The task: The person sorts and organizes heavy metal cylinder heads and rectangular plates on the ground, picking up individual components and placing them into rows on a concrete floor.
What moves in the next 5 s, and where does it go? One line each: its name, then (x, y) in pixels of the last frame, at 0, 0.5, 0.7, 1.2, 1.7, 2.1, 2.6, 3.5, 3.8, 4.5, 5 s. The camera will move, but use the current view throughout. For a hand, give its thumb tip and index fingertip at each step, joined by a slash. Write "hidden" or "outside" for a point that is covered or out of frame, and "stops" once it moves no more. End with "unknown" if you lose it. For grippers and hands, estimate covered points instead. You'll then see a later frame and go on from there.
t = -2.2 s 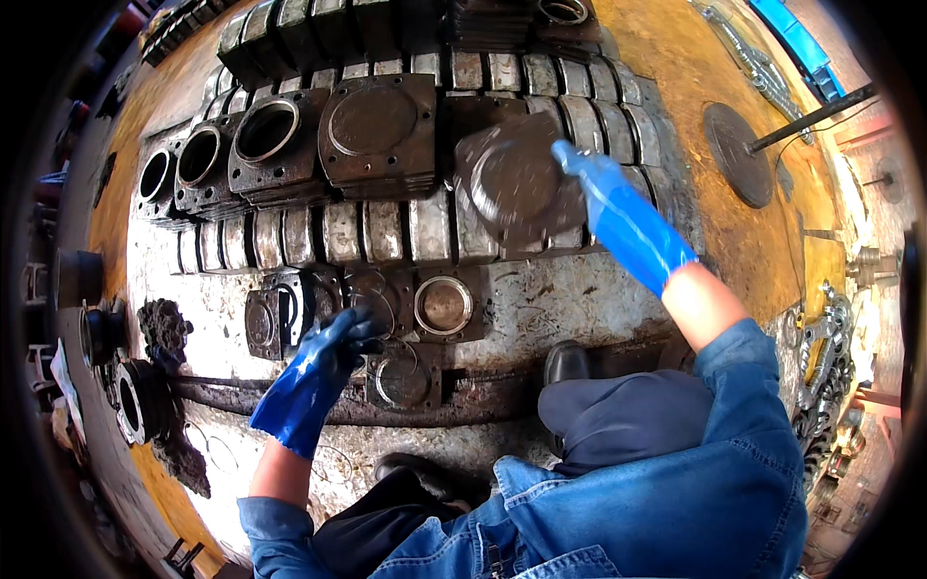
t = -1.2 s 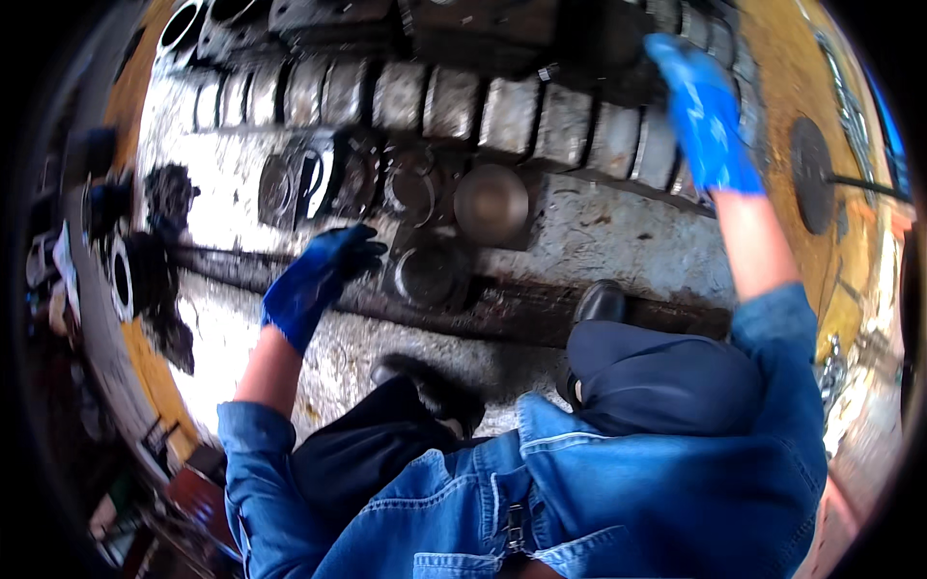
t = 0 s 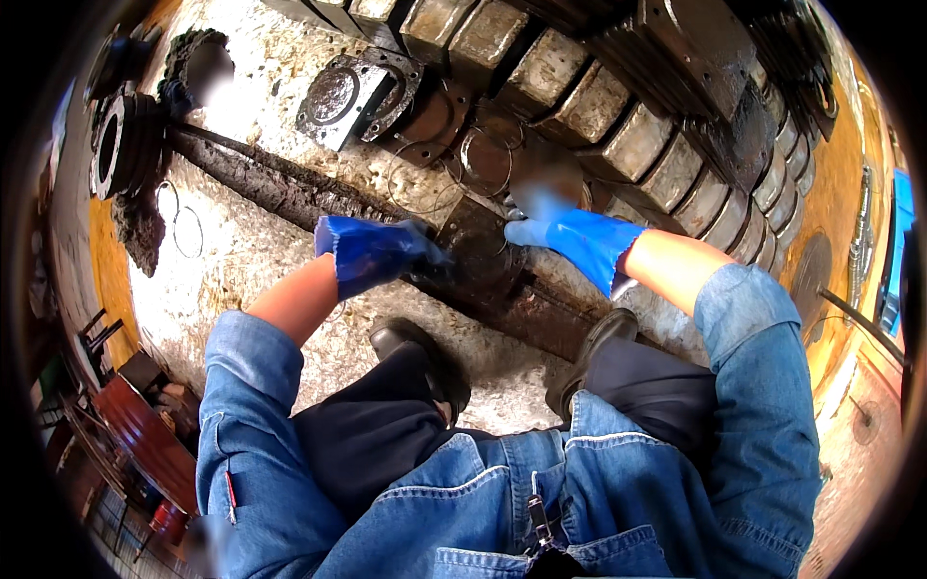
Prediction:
oily square metal plate: (481, 246) (500, 256) (526, 296) (560, 298) (716, 218) (760, 141) (739, 121) (740, 123) (751, 130) stops
rusty square plate with bright ring: (558, 188) (558, 188) (558, 188) (558, 188) (558, 188) (558, 188) (558, 188) (558, 188) (558, 188) (553, 206) (563, 208)
left hand: (439, 255)/(450, 257) (453, 260)/(464, 265) (453, 297)/(467, 289) (551, 209)/(538, 199) (262, 118)/(271, 104) (210, 244)/(214, 240) (197, 266)/(186, 273) (431, 178)/(418, 187) (479, 209)/(469, 209) (532, 234)/(528, 222) (520, 225)/(514, 223)
right hand: (513, 233)/(510, 201) (562, 224)/(549, 220) (571, 249)/(553, 253) (567, 288)/(597, 257) (766, 219)/(746, 221) (788, 162)/(773, 160) (772, 144)/(764, 174) (772, 139)/(765, 175) (779, 166)/(755, 173) (581, 216)/(584, 224) (579, 227)/(565, 233)

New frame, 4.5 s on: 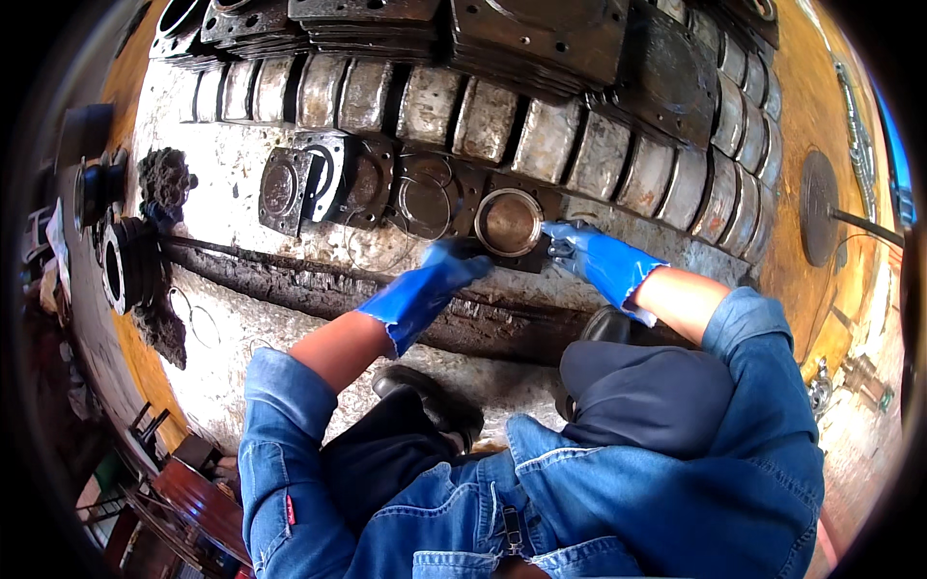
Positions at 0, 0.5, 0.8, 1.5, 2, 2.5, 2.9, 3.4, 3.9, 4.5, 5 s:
rusty square plate with bright ring: (511, 223) (510, 227) (551, 252) (695, 95) (666, 67) (678, 68) (678, 68) (678, 68) (678, 68) hidden hidden
dark brown square metal plate: (433, 197) (433, 197) (433, 197) (433, 197) (433, 197) (433, 197) (433, 197) (439, 196) (479, 233) (702, 71) (684, 61)
left hand: (492, 260)/(490, 247) (479, 253)/(477, 252) (459, 284)/(461, 282) (463, 295)/(468, 294) (460, 289)/(465, 292) (428, 264)/(440, 265) (393, 222)/(396, 222) (414, 216)/(415, 221) (404, 249)/(419, 250) (421, 273)/(435, 273) (424, 274)/(440, 275)
right hand: (543, 224)/(550, 231) (526, 244)/(519, 251) (581, 276)/(594, 268) (742, 108)/(727, 72) (716, 73)/(704, 44) (764, 73)/(761, 46) (488, 227)/(489, 225) (466, 183)/(466, 188) (480, 246)/(531, 230) (755, 91)/(735, 111) (712, 96)/(684, 122)

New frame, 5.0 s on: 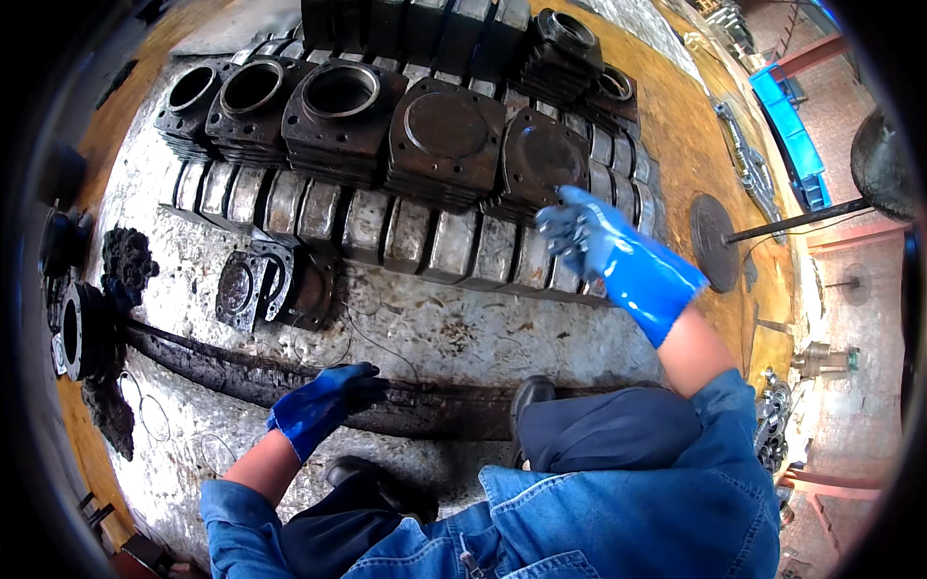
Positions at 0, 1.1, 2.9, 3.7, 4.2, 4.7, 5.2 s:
square metal plate with raised disc: (239, 288) (239, 288) (241, 311) (538, 212) (463, 122) (444, 119) (441, 125)
left hand: (360, 370)/(373, 373) (352, 366)/(368, 367) (226, 334)/(234, 332) (360, 378)/(374, 377) (375, 361)/(398, 373) (354, 370)/(379, 378) (358, 371)/(378, 374)
right hand: (564, 177)/(546, 204) (501, 102)/(502, 92) (255, 308)/(264, 320) (565, 173)/(574, 171) (504, 84)/(493, 99) (493, 111)/(485, 97) (484, 60)/(497, 40)

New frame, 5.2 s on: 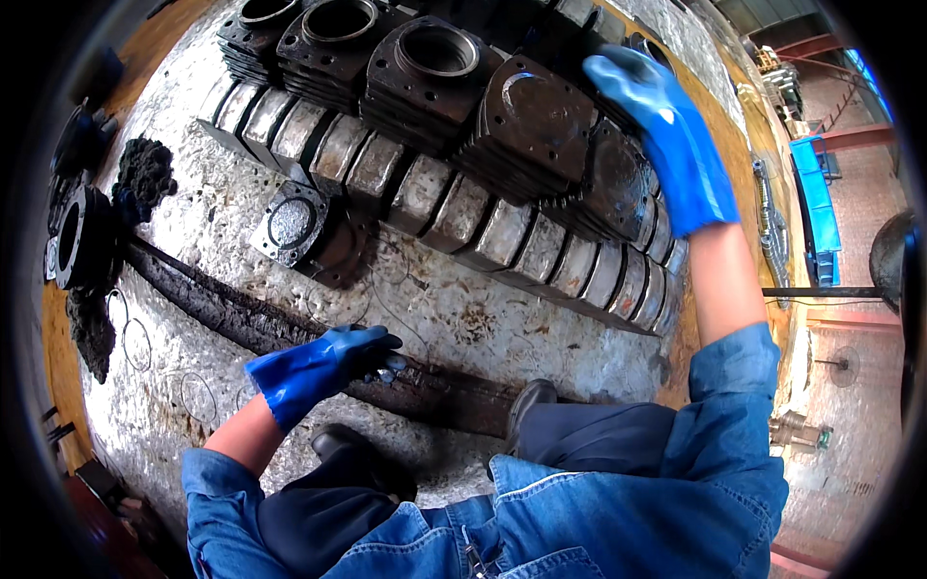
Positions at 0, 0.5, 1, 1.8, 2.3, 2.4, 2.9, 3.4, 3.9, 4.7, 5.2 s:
shiny square metal plate with disc: (293, 223) (293, 223) (293, 223) (315, 248) (342, 309) (387, 327) (425, 238) (657, 205) (640, 193) (633, 175) (633, 175)
left hand: (384, 338)/(401, 345) (378, 348)/(391, 349) (300, 267)/(306, 279) (287, 248)/(288, 254) (342, 340)/(353, 311) (372, 342)/(379, 324) (374, 271)/(379, 237) (453, 294)/(450, 293) (412, 306)/(420, 309) (345, 277)/(360, 284) (304, 245)/(301, 242)
right hand: (605, 69)/(613, 53) (544, 80)/(558, 86) (475, 135)/(466, 123) (331, 231)/(345, 231) (372, 327)/(370, 312) (395, 304)/(390, 283) (505, 285)/(484, 264) (695, 189)/(676, 184) (676, 189)/(649, 177) (679, 153)/(652, 132) (376, 232)/(377, 236)

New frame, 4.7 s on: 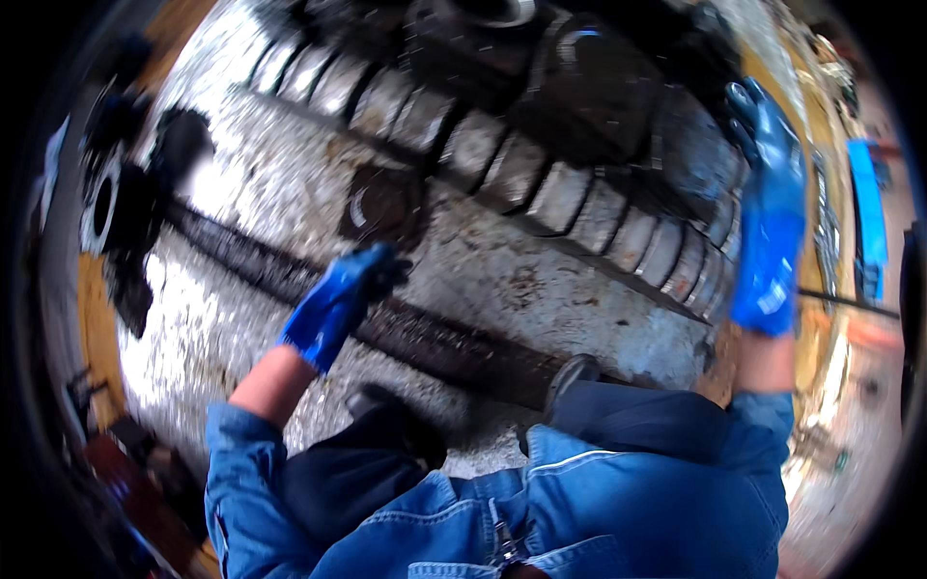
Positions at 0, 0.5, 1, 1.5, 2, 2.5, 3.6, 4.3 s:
dark brown square metal plate: (384, 207) (380, 208) (358, 226) (411, 254) (440, 295) (650, 222) (680, 202) (680, 205)
left hand: (381, 241)/(397, 248) (341, 208)/(338, 205) (334, 223)/(334, 213) (395, 287)/(402, 230) (380, 301)/(397, 292) (544, 287)/(544, 268) (430, 326)/(425, 333) (438, 318)/(432, 324)
right hand: (736, 125)/(707, 99) (414, 195)/(416, 199) (358, 197)/(369, 205) (468, 244)/(449, 235) (542, 288)/(543, 268) (698, 235)/(687, 235) (709, 190)/(692, 204) (743, 201)/(732, 205)

